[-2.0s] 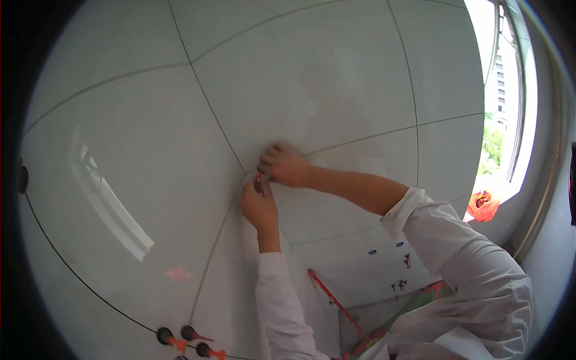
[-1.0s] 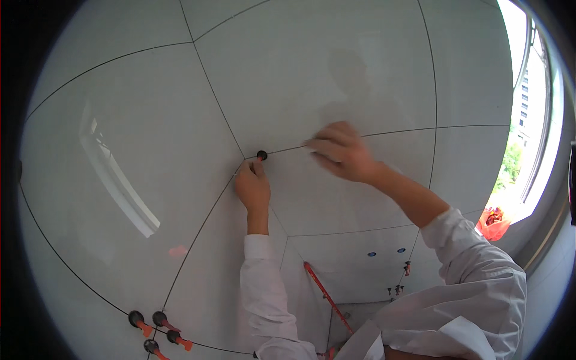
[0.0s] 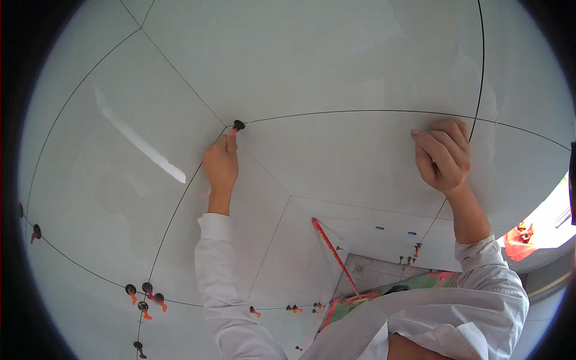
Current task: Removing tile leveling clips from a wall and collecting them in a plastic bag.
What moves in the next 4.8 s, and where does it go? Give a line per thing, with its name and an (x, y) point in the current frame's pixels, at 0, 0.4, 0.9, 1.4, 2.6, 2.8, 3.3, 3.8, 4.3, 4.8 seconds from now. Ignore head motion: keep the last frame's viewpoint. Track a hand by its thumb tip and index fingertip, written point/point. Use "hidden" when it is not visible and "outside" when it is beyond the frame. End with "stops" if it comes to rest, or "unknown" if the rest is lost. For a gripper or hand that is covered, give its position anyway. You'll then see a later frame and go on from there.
black and orange tile leveling clip: (237, 128) (238, 129) (240, 125) (240, 130) (240, 127) (243, 127) (241, 127) (241, 127) (245, 155) (336, 233)
left hand: (236, 135)/(227, 143) (237, 133)/(232, 140) (229, 130)/(239, 141) (239, 134)/(229, 138) (238, 131)/(231, 143) (242, 133)/(230, 140) (239, 133)/(232, 141) (240, 133)/(230, 141) (236, 161)/(246, 174) (333, 241)/(345, 244)
right hand: (420, 144)/(418, 134) (418, 146)/(414, 138) (416, 146)/(410, 140) (415, 149)/(409, 143) (414, 154)/(407, 147) (415, 154)/(408, 147) (414, 155)/(407, 149) (411, 156)/(405, 151) (412, 156)/(405, 151) (365, 231)/(360, 212)

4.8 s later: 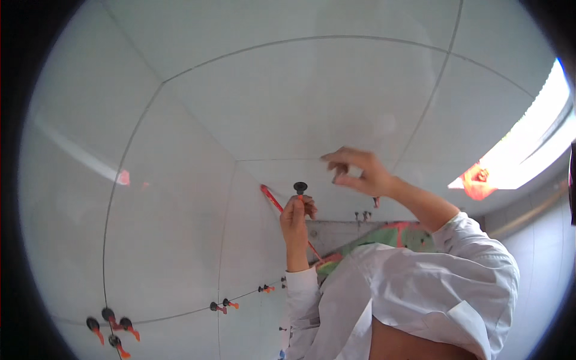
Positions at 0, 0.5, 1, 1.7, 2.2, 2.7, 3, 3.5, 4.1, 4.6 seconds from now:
left hand: (298, 200)/(311, 201) (347, 251)/(347, 252) (357, 230)/(358, 233) (382, 207)/(381, 207) (379, 205)/(383, 207) (385, 206)/(382, 209) (383, 205)/(380, 209) (379, 204)/(387, 205) (372, 229)/(377, 235) (321, 288)/(322, 292)
right hand: (338, 178)/(329, 158) (381, 247)/(382, 243) (388, 220)/(387, 225) (381, 198)/(376, 202) (381, 198)/(376, 203) (380, 199)/(379, 204) (383, 198)/(379, 202) (389, 198)/(384, 201) (376, 209)/(378, 211) (370, 205)/(373, 209)

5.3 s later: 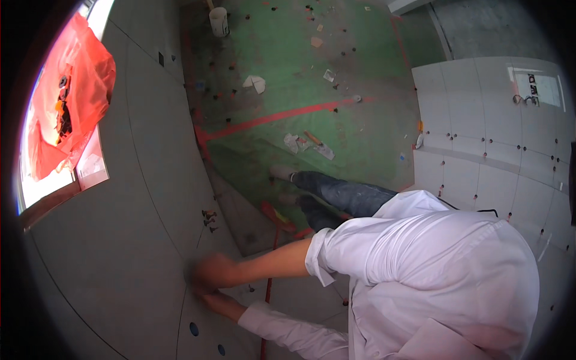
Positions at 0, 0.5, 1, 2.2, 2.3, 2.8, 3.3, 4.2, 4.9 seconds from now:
black and orange tile leveling clip: hidden hidden (191, 265) (212, 267) (224, 252) (242, 177) (247, 110) (268, 91) (246, 82)
black and orange tile leveling clip: hidden hidden hidden hidden hidden hidden hidden (196, 111) (235, 105)
left hand: (192, 285)/(194, 276) (185, 267)/(191, 262) (187, 275)/(189, 263) (267, 262)/(269, 254) (254, 262)/(254, 250) (242, 179)/(232, 170) (245, 110)/(241, 111) (199, 106)/(195, 107) (230, 108)/(227, 96)
right hand: (199, 276)/(200, 270) (202, 274)/(207, 271) (197, 271)/(205, 268) (218, 264)/(229, 268) (230, 252)/(239, 255) (248, 171)/(252, 186) (247, 101)/(256, 115) (273, 94)/(277, 91) (250, 88)/(248, 81)

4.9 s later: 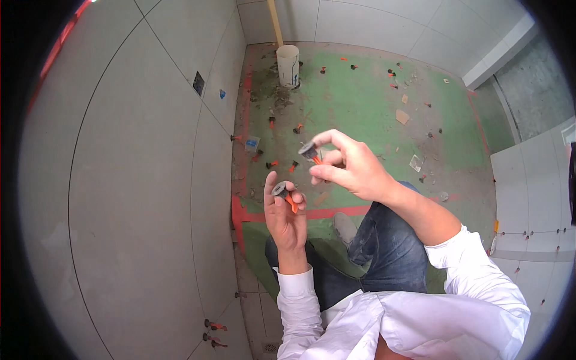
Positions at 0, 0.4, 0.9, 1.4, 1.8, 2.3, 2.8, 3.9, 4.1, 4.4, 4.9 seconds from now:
black and orange tile leveling clip: (311, 154) (298, 173) (289, 189) (293, 202) (299, 199) (297, 200) (297, 199) (299, 212) (299, 218) (299, 218) hidden
black and orange tile leveling clip: (285, 195) (301, 214) (298, 228) (305, 230) (308, 225) (304, 229) (304, 227) (315, 235) (319, 236) (320, 233) (318, 231)
left hand: (275, 198)/(273, 175) (286, 192)/(291, 185) (282, 200)/(281, 196) (295, 202)/(296, 199) (298, 199)/(302, 201) (289, 200)/(298, 203) (288, 197)/(299, 201) (305, 208)/(306, 206) stops
right hand: (318, 168)/(315, 152) (300, 186)/(301, 167) (293, 192)/(286, 171) (307, 204)/(301, 184) (307, 191)/(305, 188) (305, 204)/(303, 195) (306, 196)/(302, 187) (307, 208)/(296, 195) (309, 207)/(299, 197) (313, 208)/(309, 198) (311, 201)/(310, 195)

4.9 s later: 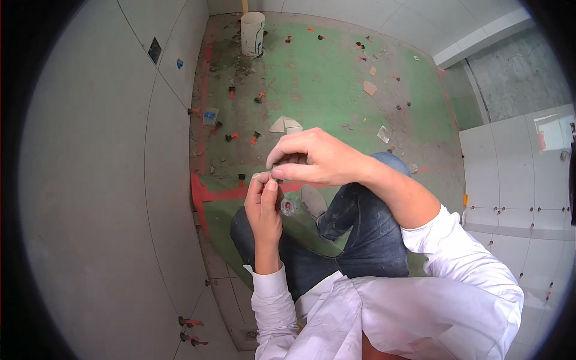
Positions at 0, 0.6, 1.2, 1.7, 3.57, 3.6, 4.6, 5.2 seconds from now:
black and orange tile leveling clip: hidden hidden (254, 180) (244, 171) (237, 177) (236, 177) (263, 161) (268, 166)
black and orange tile leveling clip: (288, 206) (284, 209) (268, 203) (271, 192) (269, 191) (268, 190) (217, 110) (217, 110)
left hand: (271, 179)/(278, 179) (270, 183)/(276, 184) (251, 182)/(259, 183) (243, 173)/(250, 175) (240, 176)/(241, 177) (239, 176)/(240, 177) (263, 167)/(261, 160) (270, 171)/(268, 166)
right hand: (279, 171)/(277, 164) (282, 180)/(283, 172) (281, 132)/(290, 114) (270, 205)/(268, 185) (267, 198)/(269, 184) (268, 195)/(268, 182) (281, 159)/(268, 143) (285, 167)/(270, 151)

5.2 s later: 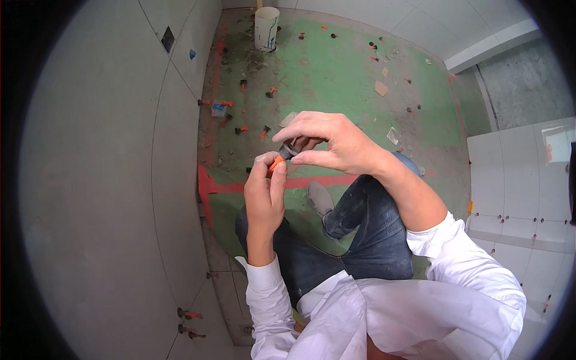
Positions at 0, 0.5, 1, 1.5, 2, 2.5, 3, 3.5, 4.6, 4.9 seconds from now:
black and orange tile leveling clip: (280, 158) (278, 164) (286, 165) (286, 165) (277, 177) (280, 164) (277, 169) (273, 174) (258, 180) (235, 191)
left hand: (282, 163)/(280, 159) (280, 168)/(278, 165) (282, 170)/(287, 169) (281, 168)/(289, 169) (286, 174)/(287, 169) (272, 175)/(277, 177) (277, 170)/(278, 173) (276, 174)/(278, 179) (260, 179)/(261, 179) (236, 187)/(239, 190)
right hand: (297, 159)/(283, 142) (296, 167)/(283, 151) (300, 169)/(288, 154) (297, 167)/(286, 156) (289, 167)/(302, 158) (284, 171)/(295, 163) (276, 162)/(289, 159) (285, 175)/(281, 161) (270, 169)/(283, 164) (242, 177)/(257, 174)

